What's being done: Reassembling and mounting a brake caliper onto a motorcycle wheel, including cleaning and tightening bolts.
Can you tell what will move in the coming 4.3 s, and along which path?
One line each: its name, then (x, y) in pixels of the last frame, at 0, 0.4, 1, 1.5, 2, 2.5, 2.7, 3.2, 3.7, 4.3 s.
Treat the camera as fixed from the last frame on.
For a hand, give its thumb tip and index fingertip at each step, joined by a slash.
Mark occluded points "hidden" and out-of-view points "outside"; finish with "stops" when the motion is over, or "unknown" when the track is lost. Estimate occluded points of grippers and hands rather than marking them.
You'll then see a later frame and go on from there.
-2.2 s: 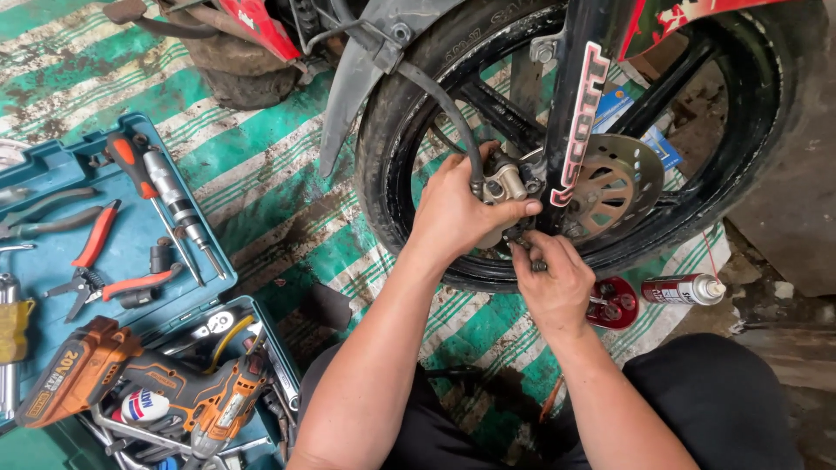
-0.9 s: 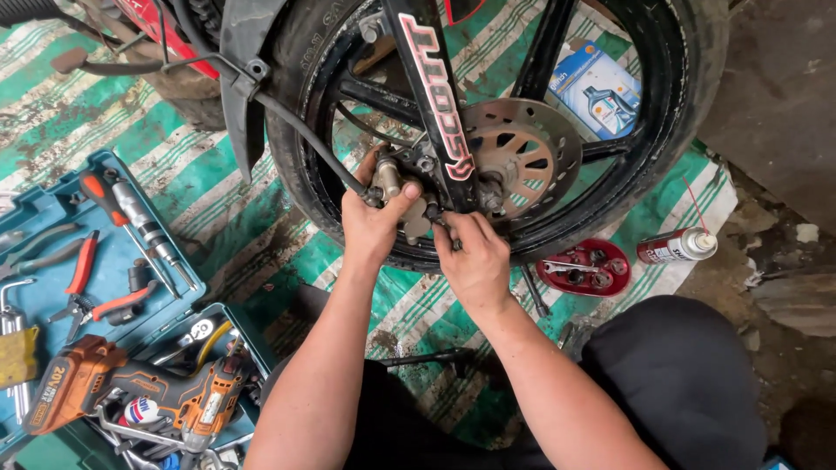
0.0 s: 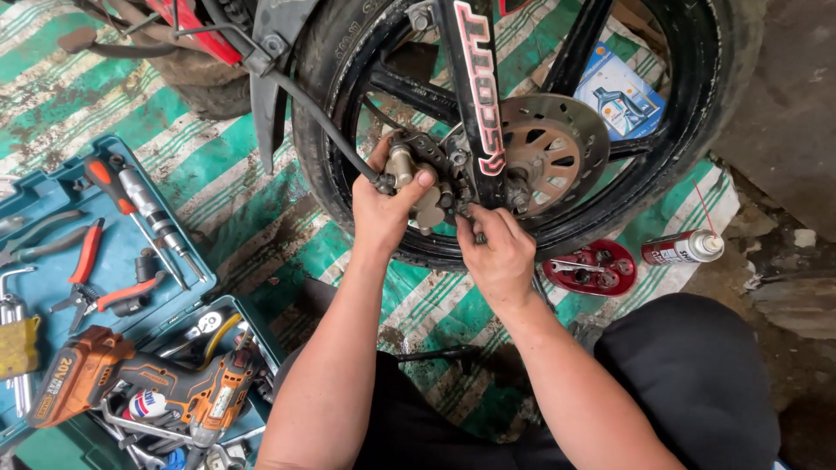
metal brake caliper: (414, 178) (413, 178) (420, 180) (418, 159) (421, 166) (422, 171) stops
small metal socket bit: (477, 232) (484, 245) (503, 253) (506, 264) (506, 262) (493, 240) (480, 242) (479, 219) stops
left hand: (439, 179)/(402, 137) (438, 175)/(399, 135) (435, 180)/(407, 136) (431, 157)/(400, 120) (433, 164)/(411, 129) (434, 168)/(407, 131) (442, 167)/(403, 132) stops
right hand: (461, 214)/(466, 209) (466, 228)/(474, 225) (489, 244)/(501, 236) (490, 260)/(499, 250) (488, 256)/(498, 244) (477, 231)/(488, 224) (463, 222)/(471, 225) (462, 205)/(471, 202) stops

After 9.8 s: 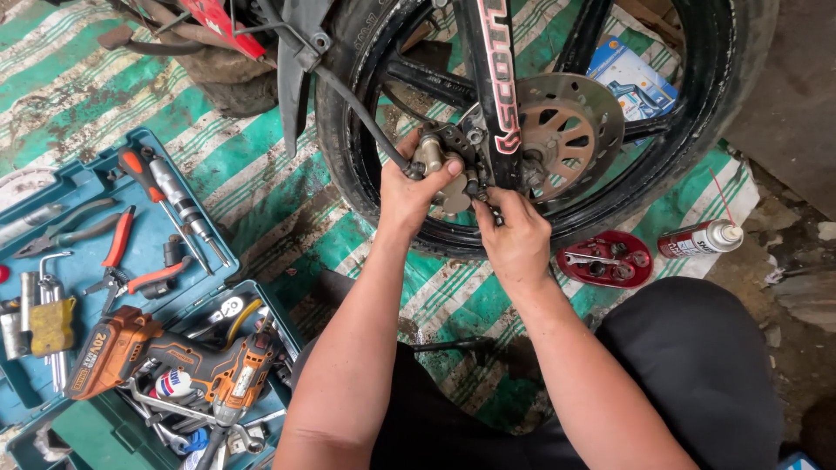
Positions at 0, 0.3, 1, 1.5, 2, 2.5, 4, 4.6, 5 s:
small metal socket bit: (495, 213) (498, 214) (494, 215) (493, 216) (494, 218) (518, 219) (488, 215) (515, 239) (492, 217)
right hand: (477, 200)/(485, 193) (482, 199)/(490, 193) (478, 198)/(484, 192) (482, 201)/(485, 194) (482, 203)/(487, 185) (506, 213)/(509, 207) (460, 212)/(476, 180) (487, 237)/(506, 217) (476, 206)/(484, 198)

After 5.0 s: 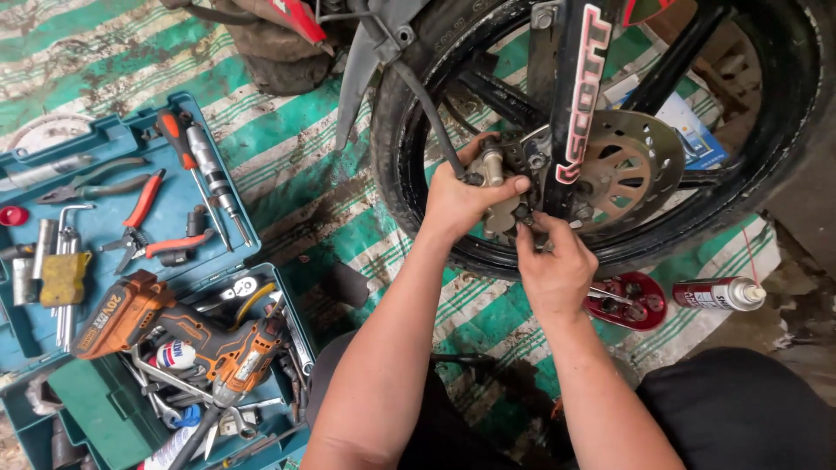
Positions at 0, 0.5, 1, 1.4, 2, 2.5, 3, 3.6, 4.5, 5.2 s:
metal brake caliper: (498, 181) (495, 189) (468, 188) (456, 184) (470, 178) (474, 179) stops
small metal socket bit: (539, 239) (550, 289) hidden hidden hidden hidden hidden hidden (507, 227) (506, 230)
black ratchet wrench: (464, 359) (464, 359) (432, 364) (420, 362) (453, 314) (539, 316) (561, 273) (557, 297) (586, 251) (530, 267)
left hand: (530, 187)/(500, 139) (521, 195)/(490, 144) (489, 192)/(456, 156) (477, 190)/(452, 152) (492, 178)/(462, 142) (506, 180)/(471, 144) (514, 185)/(481, 146) stops
right hand: (523, 225)/(534, 219) (535, 284)/(540, 278) (454, 370)/(457, 382) (452, 355)/(452, 364) (478, 310)/(471, 313) (531, 305)/(524, 328) (544, 299)/(552, 286) (558, 309)/(534, 283) (539, 264)/(544, 243) (510, 270)/(511, 262)

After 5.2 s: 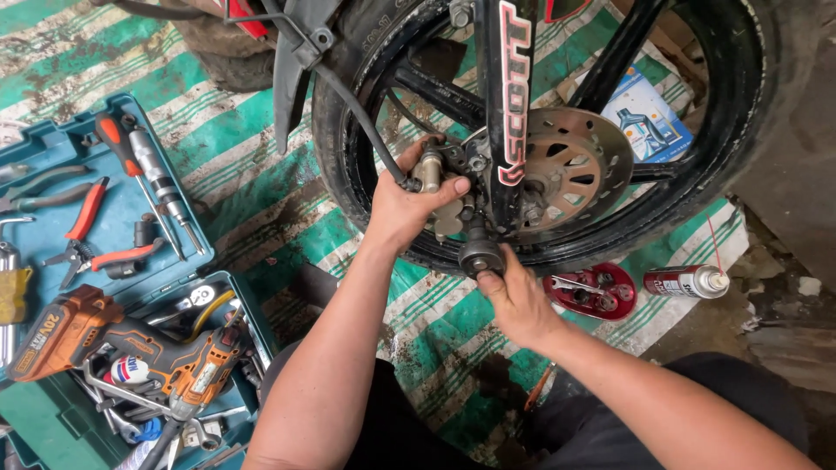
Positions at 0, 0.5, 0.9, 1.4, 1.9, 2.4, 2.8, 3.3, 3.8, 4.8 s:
black ratchet wrench: (496, 272) (504, 270) (453, 281) (518, 267) (553, 266) (483, 284) (526, 267) (527, 267) (454, 283) (500, 272)
right hand: (479, 272)/(482, 262) (480, 272)/(494, 252) (468, 260)/(441, 273) (486, 272)/(503, 248) (510, 279)/(527, 246) (474, 275)/(472, 285) (498, 271)/(516, 255) (499, 280)/(515, 246) (460, 266)/(438, 263) (485, 280)/(485, 274)

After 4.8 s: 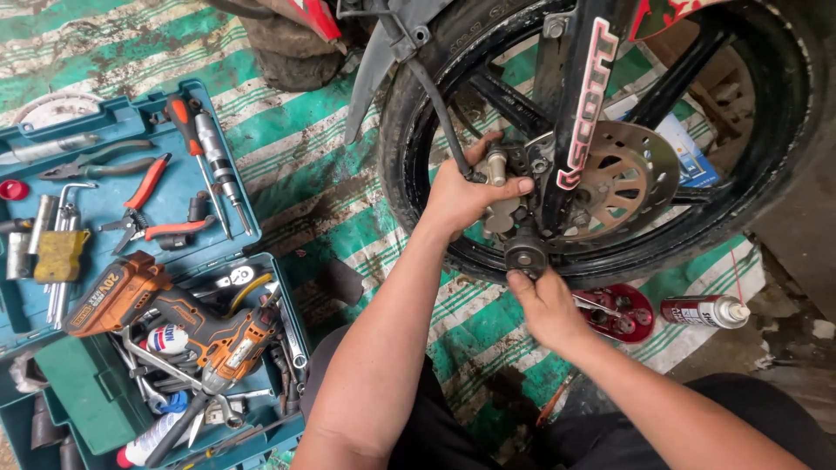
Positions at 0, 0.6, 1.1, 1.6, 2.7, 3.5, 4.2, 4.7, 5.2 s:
black ratchet wrench: (532, 274) (486, 277) (536, 296) (597, 274) (607, 256) (566, 263) (538, 268) (530, 269) (492, 283)
right hand: (517, 279)/(515, 275) (496, 269)/(475, 263) (542, 264)/(523, 278) (531, 268)/(558, 253) (536, 273)/(562, 247) (533, 278)/(552, 245) (501, 278)/(526, 264) (490, 269)/(514, 270) (484, 253)/(513, 235)

